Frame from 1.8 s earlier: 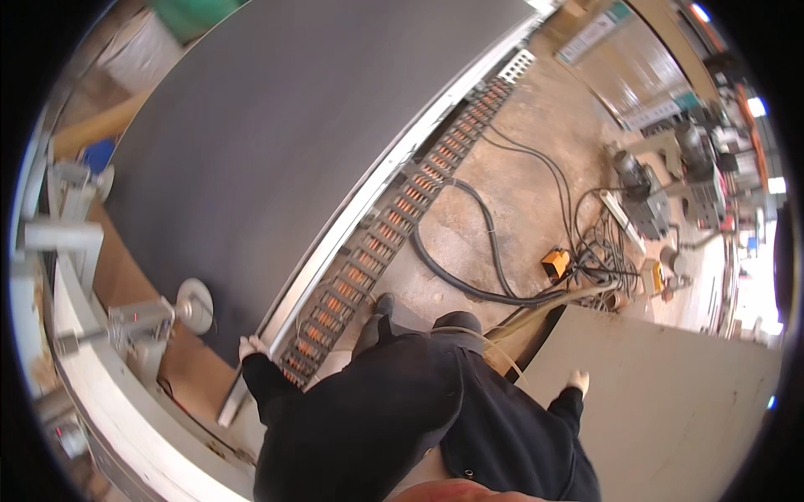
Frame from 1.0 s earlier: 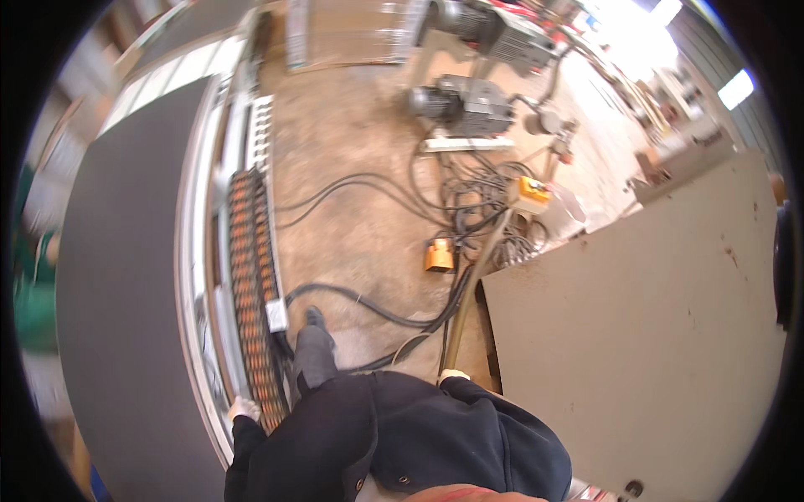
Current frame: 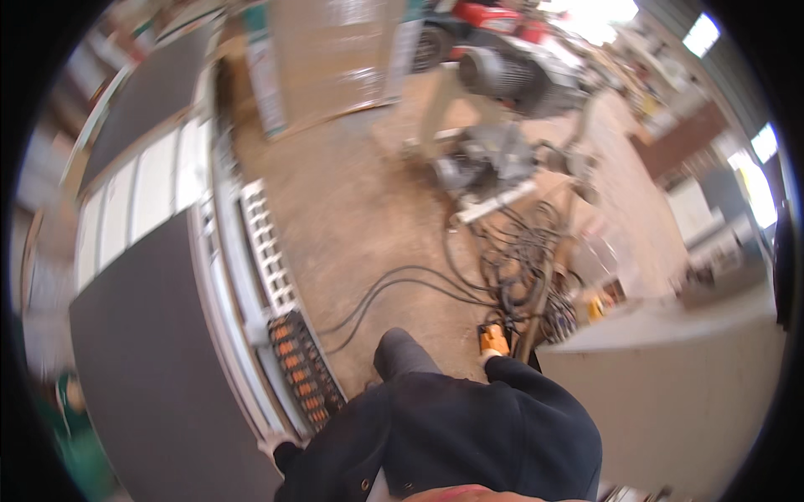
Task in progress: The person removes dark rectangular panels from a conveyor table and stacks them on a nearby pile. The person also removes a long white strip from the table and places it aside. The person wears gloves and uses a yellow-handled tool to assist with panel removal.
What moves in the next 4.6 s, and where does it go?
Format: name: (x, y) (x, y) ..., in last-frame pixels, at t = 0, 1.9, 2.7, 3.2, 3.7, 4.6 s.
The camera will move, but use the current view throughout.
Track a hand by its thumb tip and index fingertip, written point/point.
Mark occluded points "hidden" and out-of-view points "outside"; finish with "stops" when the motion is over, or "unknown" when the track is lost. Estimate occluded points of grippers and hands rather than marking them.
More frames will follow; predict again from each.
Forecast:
left hand: (255, 427)/(264, 421) (261, 289)/(270, 296) (420, 322)/(422, 317) (455, 329)/(453, 322) (516, 451)/(514, 446) outside
right hand: (476, 354)/(478, 353) (207, 238)/(215, 237) (297, 295)/(296, 289) (385, 459)/(385, 459) (389, 493)/(381, 489) outside

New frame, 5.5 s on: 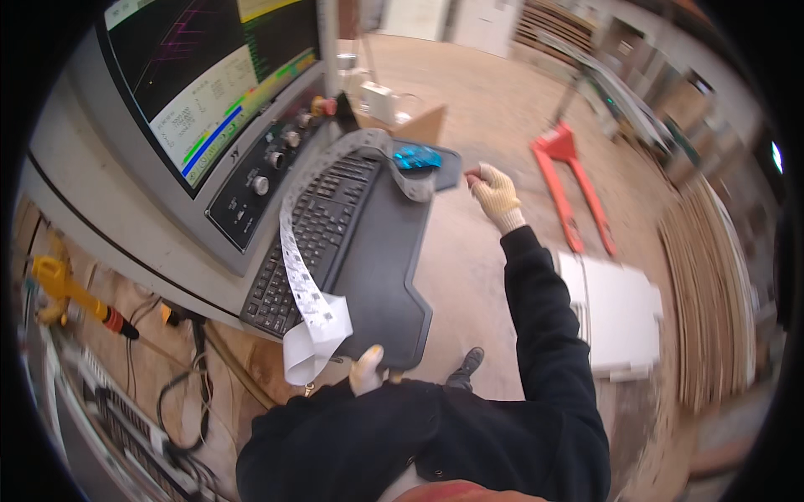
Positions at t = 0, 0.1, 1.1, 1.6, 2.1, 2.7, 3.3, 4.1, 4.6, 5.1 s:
computer mouse with blue lights: (417, 158) (417, 158) (393, 177) (394, 178) (393, 180) (395, 180) (393, 182) (394, 179) (416, 178) (416, 178)
left hand: (374, 347)/(389, 335) (373, 351)/(387, 333) (347, 377)/(328, 385) (347, 376)/(328, 384) (348, 378)/(330, 385) (345, 387)/(329, 391) (344, 387)/(329, 391) (349, 386)/(332, 390) (381, 364)/(354, 370) (471, 460)/(467, 459)
right hand: (471, 179)/(469, 180) (454, 162)/(453, 158) (398, 188)/(383, 176) (400, 188)/(383, 178) (398, 190)/(382, 181) (400, 189)/(381, 171) (398, 190)/(383, 179) (398, 188)/(380, 163) (447, 216)/(443, 204) (484, 345)/(477, 341)

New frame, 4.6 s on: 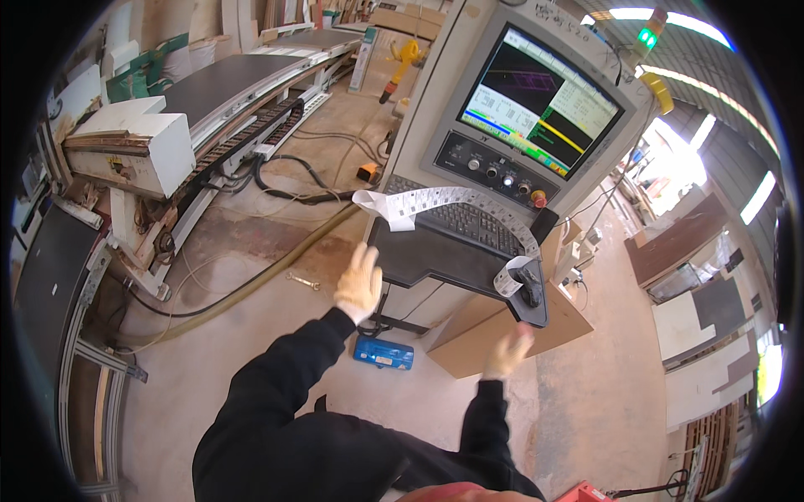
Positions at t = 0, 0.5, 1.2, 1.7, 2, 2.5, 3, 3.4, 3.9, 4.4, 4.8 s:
large dark panel with white label: (50, 295) (50, 295) (50, 295) (50, 295) (50, 295) (50, 295) (50, 283) (45, 285) (37, 311) (47, 385) (65, 425)
left hand: (373, 276)/(370, 252) (242, 410)/(243, 408) outside (227, 482)/(230, 482) (181, 475)/(186, 477) (86, 426)/(88, 425) (60, 387)/(59, 393) (56, 387)/(58, 400) unknown
right hand: (506, 337)/(516, 326) (375, 428)/(379, 423) (269, 394)/(269, 393) (238, 383)/(243, 381) (185, 379)/(190, 376) (103, 311)/(107, 311) (97, 273)/(98, 275) (102, 261)/(102, 263) (106, 266)/(106, 272) (103, 318)/(105, 325) (112, 330)/(117, 336)

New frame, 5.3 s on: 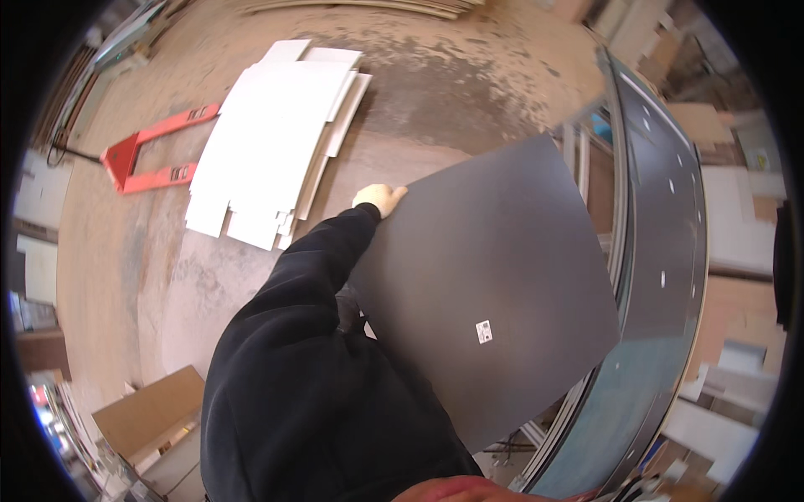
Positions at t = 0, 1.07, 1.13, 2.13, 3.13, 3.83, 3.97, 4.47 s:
large dark panel with white label: (484, 289) (306, 125) (306, 125) (276, 123) stops
large dark panel with white label: (661, 276) (661, 276) (661, 276) (661, 276) (662, 280) (635, 252) (630, 211) (417, 76)
left hand: (404, 190)/(386, 199) (261, 214)/(267, 229) (264, 208)/(268, 222) (376, 176)/(371, 184) (631, 207)/(635, 196) (633, 159)/(617, 155) (615, 119)/(596, 116) (314, 130)/(316, 150)
right hand: (464, 436)/(462, 424) (368, 81)/(371, 85) (358, 89)/(362, 94) (431, 161)/(429, 162) (612, 352)/(610, 364) (573, 358)/(559, 357) (578, 330)/(565, 332) (552, 113)/(553, 123)

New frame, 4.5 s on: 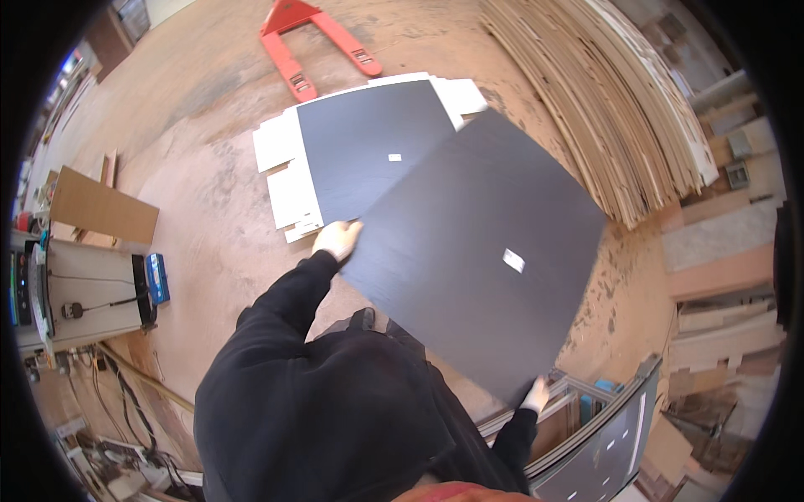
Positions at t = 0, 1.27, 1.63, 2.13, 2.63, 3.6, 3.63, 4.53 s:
large dark panel with white label: (484, 251) (358, 178) stops
narrow dark panel with white label: (610, 442) (610, 442) (610, 442) (610, 442) (610, 442) (623, 440) (624, 440) (623, 428)
left hand: (359, 224)/(349, 234) (347, 299)/(339, 303) (388, 272)/(381, 274) (456, 333)/(452, 326) (589, 414)/(589, 410) (628, 411)/(622, 410) (630, 410)/(623, 409) (636, 431)/(618, 431)
right hand: (540, 375)/(534, 379) (428, 263)/(429, 266) (461, 360)/(462, 360) (499, 431)/(499, 428) (558, 447)/(562, 446) (612, 418)/(605, 433) (613, 420)/(605, 435) (627, 399)/(613, 405)

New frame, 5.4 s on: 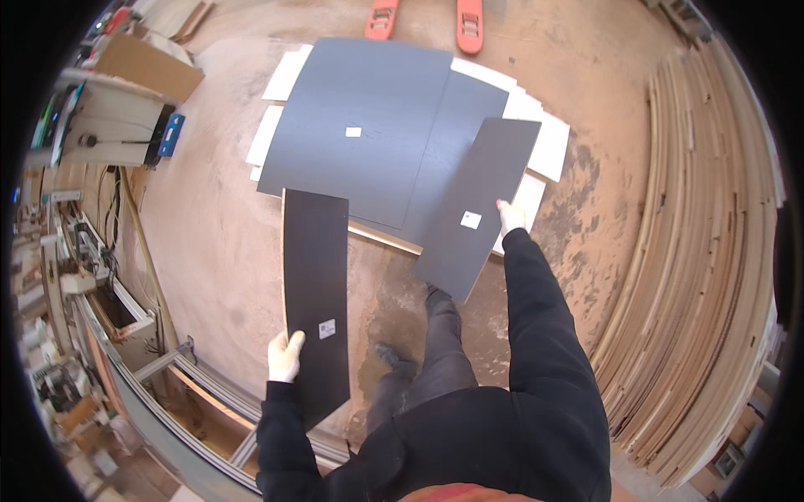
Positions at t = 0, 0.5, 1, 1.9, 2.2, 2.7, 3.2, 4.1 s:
narrow dark panel with white label: (317, 307) (349, 238) (460, 137) hidden hidden hidden hidden (344, 279)
narrow dark panel with white label: (477, 207) (452, 160) hidden hidden hidden hidden hidden hidden
medium dark rectangular panel with white label: outside outside outside outside outside outside outside (183, 390)
left hand: (299, 335)/(303, 328) (328, 265)/(330, 268) (373, 258)/(364, 257) (298, 432)/(304, 430) (279, 485)/(280, 483) outside outside (233, 431)/(244, 430)
right hand: (497, 199)/(500, 197) (457, 210)/(458, 209) (475, 200)/(475, 215) (313, 377)/(315, 370) (256, 389)/(260, 387) (254, 481)/(255, 480) outside/(265, 498) (201, 380)/(212, 371)

